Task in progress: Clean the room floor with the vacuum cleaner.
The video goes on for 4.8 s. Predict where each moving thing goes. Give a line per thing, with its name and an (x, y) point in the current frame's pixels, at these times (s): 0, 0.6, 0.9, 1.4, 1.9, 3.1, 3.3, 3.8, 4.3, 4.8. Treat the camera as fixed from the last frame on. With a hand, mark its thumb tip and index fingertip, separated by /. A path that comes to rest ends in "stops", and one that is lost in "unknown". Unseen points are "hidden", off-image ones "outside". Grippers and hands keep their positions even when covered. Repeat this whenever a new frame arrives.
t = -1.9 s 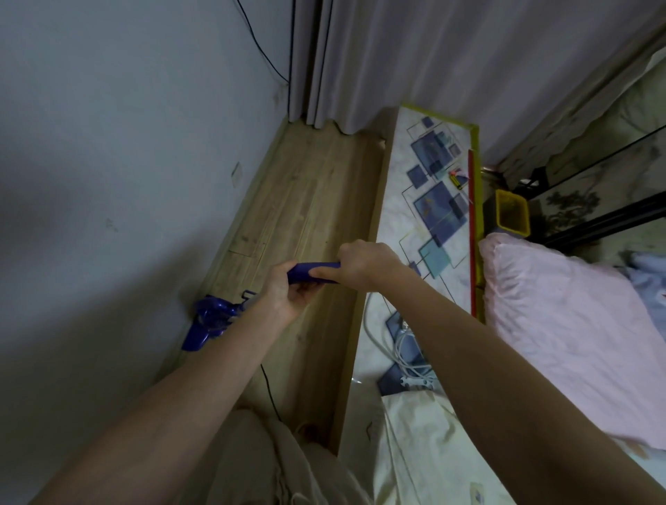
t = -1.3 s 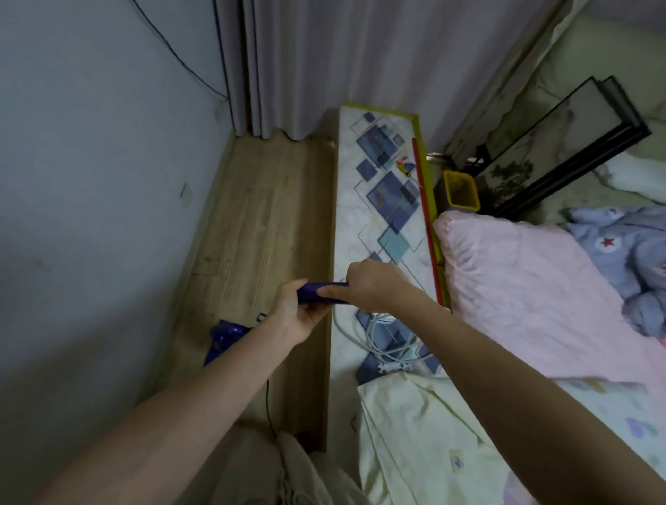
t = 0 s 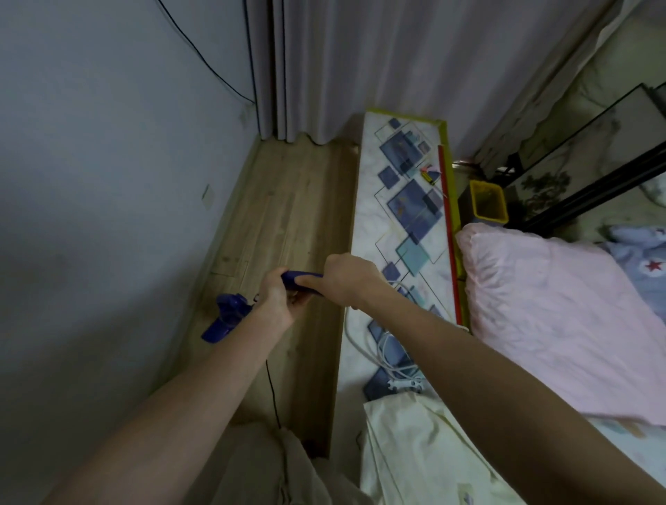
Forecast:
blue stick vacuum cleaner: (290, 280) (278, 229) (268, 205) (284, 217) (329, 213) (290, 208) (311, 210) (286, 206) (264, 210) (303, 226)
left hand: (292, 268)/(297, 276) (276, 224)/(282, 231) (268, 199)/(273, 207) (284, 210)/(287, 220) (329, 206)/(335, 208) (296, 205)/(299, 209) (319, 207)/(320, 210) (288, 204)/(296, 208) (267, 207)/(274, 213) (309, 229)/(303, 229)
right hand: (295, 275)/(334, 291) (283, 222)/(321, 225) (273, 195)/(311, 196) (290, 208)/(327, 210) (336, 204)/(375, 210) (294, 198)/(332, 203) (316, 200)/(355, 201) (286, 193)/(328, 198) (267, 201)/(301, 208) (303, 218)/(329, 234)

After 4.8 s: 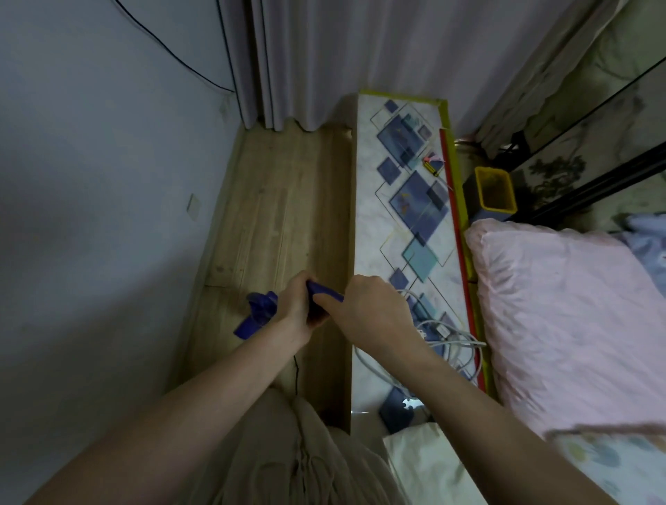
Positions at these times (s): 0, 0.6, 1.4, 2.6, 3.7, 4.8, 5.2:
blue stick vacuum cleaner: (313, 291) (287, 290) (305, 234) (279, 201) (333, 194) (343, 191) (333, 196)
left hand: (319, 285)/(312, 290) (297, 278)/(295, 284) (306, 224)/(312, 233) (277, 194)/(286, 203) (336, 189)/(338, 193) (342, 179)/(352, 187) (329, 184)/(337, 196)
right hand: (315, 289)/(348, 308) (294, 288)/(313, 311) (311, 228)/(349, 238) (287, 191)/(318, 183) (342, 186)/(381, 194) (350, 180)/(389, 186) (338, 187)/(377, 192)

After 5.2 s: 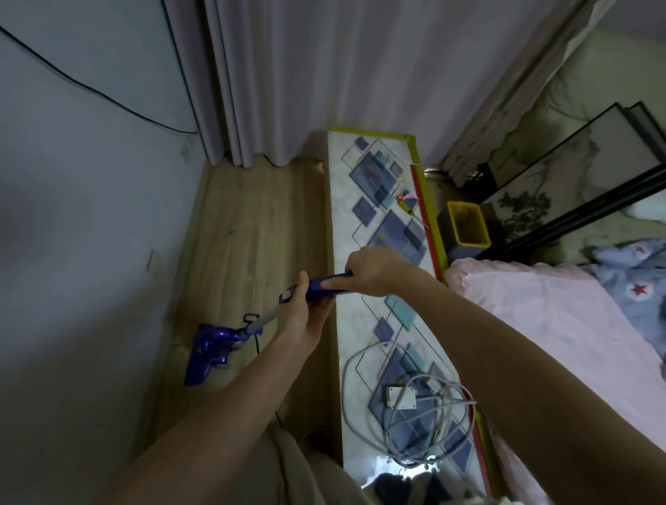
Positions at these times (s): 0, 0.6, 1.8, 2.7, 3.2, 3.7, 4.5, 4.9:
blue stick vacuum cleaner: (314, 288) (293, 301) (295, 286) (375, 285) (286, 262) (248, 205) (337, 222) (347, 227)
left hand: (309, 274)/(319, 282) (304, 286)/(299, 295) (293, 273)/(296, 279) (377, 274)/(383, 277) (286, 251)/(292, 256) (249, 196)/(258, 199) (339, 214)/(346, 214) (350, 220)/(356, 220)
right hand: (321, 283)/(364, 283) (325, 286)/(361, 298) (302, 283)/(344, 281) (387, 283)/(425, 285) (295, 258)/(337, 254) (253, 196)/(296, 196) (347, 215)/(386, 212) (357, 220)/(395, 221)

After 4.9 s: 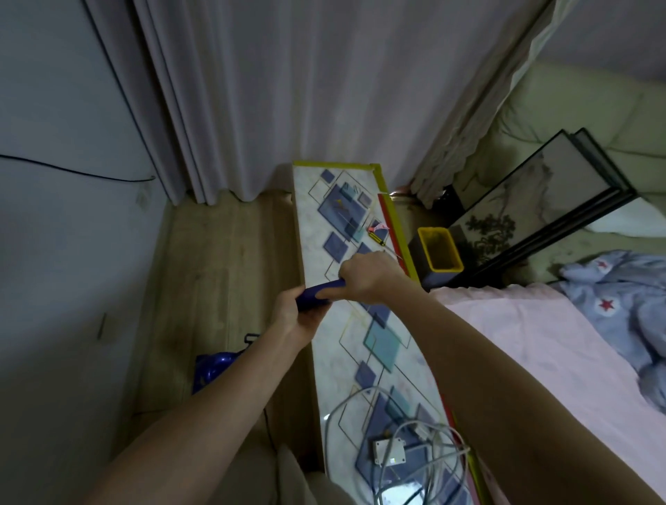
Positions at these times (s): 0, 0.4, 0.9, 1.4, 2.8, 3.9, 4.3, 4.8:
blue stick vacuum cleaner: (307, 299) (242, 306) (227, 291) (311, 286) (239, 252) (239, 221) (309, 209) (263, 225)
left hand: (310, 289)/(316, 290) (243, 294)/(248, 298) (231, 280)/(235, 283) (312, 276)/(321, 280) (238, 241)/(245, 246) (243, 213)/(246, 214) (312, 204)/(316, 204) (266, 219)/(268, 220)
right hand: (317, 292)/(359, 286) (252, 299)/(296, 292) (236, 285)/(281, 278) (320, 282)/(361, 281) (245, 243)/(286, 242) (248, 212)/(286, 205) (315, 201)/(350, 199) (272, 218)/(307, 221)

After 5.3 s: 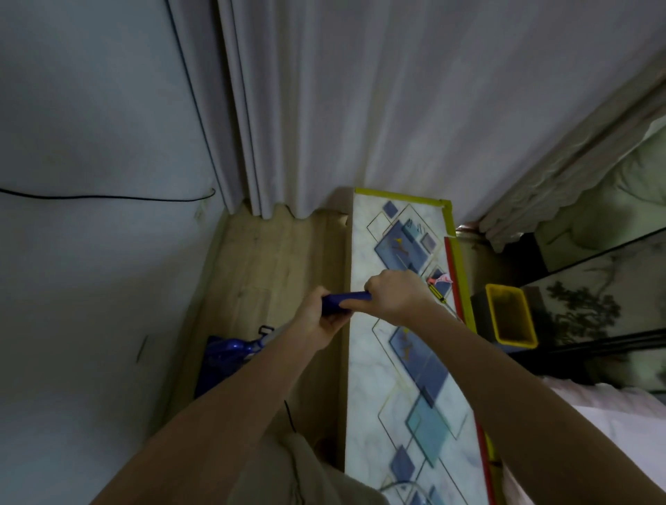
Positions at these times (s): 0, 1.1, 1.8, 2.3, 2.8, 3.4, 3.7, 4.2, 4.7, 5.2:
blue stick vacuum cleaner: (330, 304) (345, 311) (350, 310) (274, 285) (272, 255) (380, 228) (380, 238) (312, 224) (320, 228) (315, 229)
left hand: (336, 298)/(336, 298) (345, 298)/(354, 304) (348, 296)/(358, 302) (274, 272)/(284, 274) (273, 243)/(282, 246) (385, 223)/(391, 221) (382, 234)/(388, 233) (317, 220)/(319, 218) (325, 223)/(322, 222) (321, 225)/(317, 224)
right hand: (341, 300)/(382, 301) (356, 305)/(396, 312) (358, 302)/(402, 319) (281, 276)/(326, 290) (278, 242)/(322, 245) (390, 218)/(430, 218) (390, 230)/(429, 235) (323, 215)/(360, 217) (331, 218)/(367, 222) (327, 221)/(363, 222)

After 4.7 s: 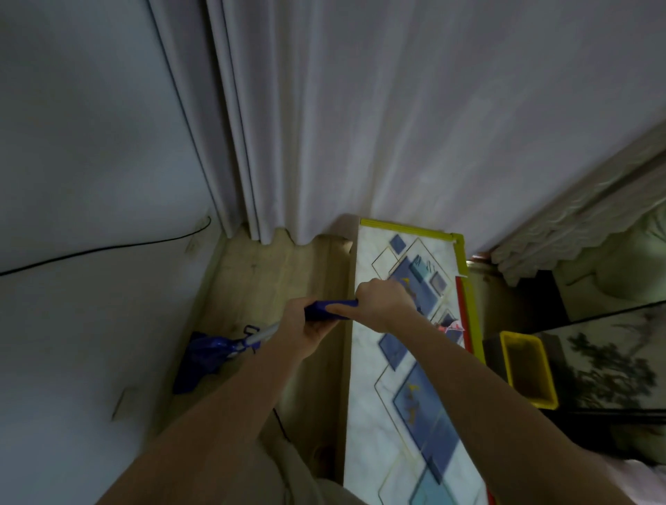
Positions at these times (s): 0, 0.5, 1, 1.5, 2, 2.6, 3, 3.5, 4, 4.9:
blue stick vacuum cleaner: (315, 311) (309, 314) (354, 315) (369, 317) (300, 298) (309, 313) (365, 336) (377, 340) (336, 324) (318, 279)
left hand: (322, 303)/(318, 299) (317, 305)/(313, 301) (361, 307)/(365, 305) (376, 309)/(381, 309) (306, 289)/(308, 287) (316, 304)/(313, 301) (372, 327)/(372, 326) (385, 331)/(385, 329) (344, 314)/(345, 313) (320, 269)/(323, 270)
right hand: (328, 304)/(372, 310) (324, 308)/(367, 309) (367, 311)/(416, 312) (384, 312)/(432, 319) (313, 293)/(358, 294) (323, 312)/(367, 309) (383, 338)/(430, 334) (393, 341)/(440, 351) (350, 324)/(395, 330) (331, 274)/(371, 277)

